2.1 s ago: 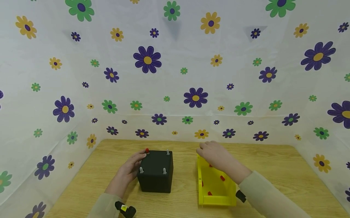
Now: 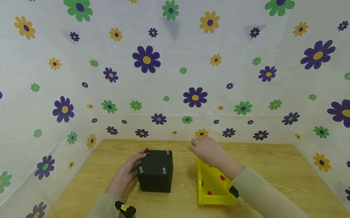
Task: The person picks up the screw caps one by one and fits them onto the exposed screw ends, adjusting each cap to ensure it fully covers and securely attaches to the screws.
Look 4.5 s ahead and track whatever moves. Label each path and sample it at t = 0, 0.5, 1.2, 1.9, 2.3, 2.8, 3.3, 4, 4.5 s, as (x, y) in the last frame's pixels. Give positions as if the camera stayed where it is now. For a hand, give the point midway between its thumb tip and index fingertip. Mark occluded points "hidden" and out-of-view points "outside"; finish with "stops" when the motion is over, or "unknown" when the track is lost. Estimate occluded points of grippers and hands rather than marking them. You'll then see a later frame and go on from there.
right hand: (189, 148) (185, 148) (181, 147) (178, 146) (176, 146) (173, 146) (169, 146) (165, 146) (163, 146)

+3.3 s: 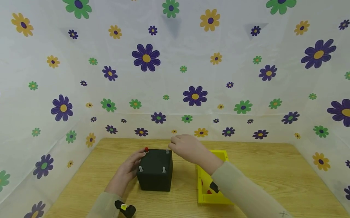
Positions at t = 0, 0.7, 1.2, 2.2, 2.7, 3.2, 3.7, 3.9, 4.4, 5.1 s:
right hand: (169, 145) (164, 145) (162, 145) (162, 146) (161, 147) (164, 147) (163, 146) (164, 147) (164, 148) (164, 150)

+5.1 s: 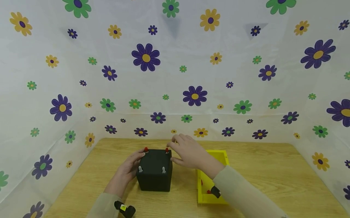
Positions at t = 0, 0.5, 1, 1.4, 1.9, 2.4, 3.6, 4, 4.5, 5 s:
right hand: (164, 150) (167, 149) (170, 151) (173, 152) (178, 153) (180, 154) (187, 159) (192, 160) (195, 160) (197, 163)

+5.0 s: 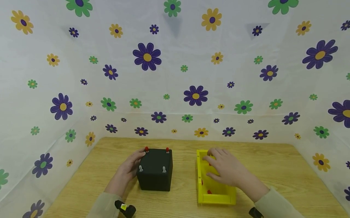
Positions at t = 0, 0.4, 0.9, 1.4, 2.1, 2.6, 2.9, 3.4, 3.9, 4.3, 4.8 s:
right hand: (197, 162) (198, 165) (198, 169) (198, 171) (197, 172) (196, 173) stops

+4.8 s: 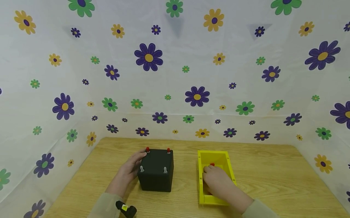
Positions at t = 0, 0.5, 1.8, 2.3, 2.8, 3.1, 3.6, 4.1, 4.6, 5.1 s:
right hand: (197, 176) (197, 175) (199, 176) (198, 175) (197, 172) (199, 170) (198, 167) (200, 166) (201, 163) (200, 160)

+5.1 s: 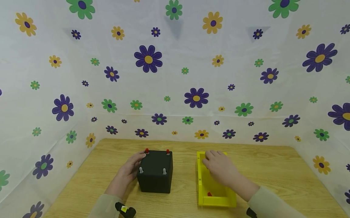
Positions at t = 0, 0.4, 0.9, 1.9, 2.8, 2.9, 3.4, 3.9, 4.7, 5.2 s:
right hand: (199, 161) (199, 158) (198, 157) (195, 156) (189, 155) (189, 155) (186, 156) (184, 157) (181, 159) (179, 160)

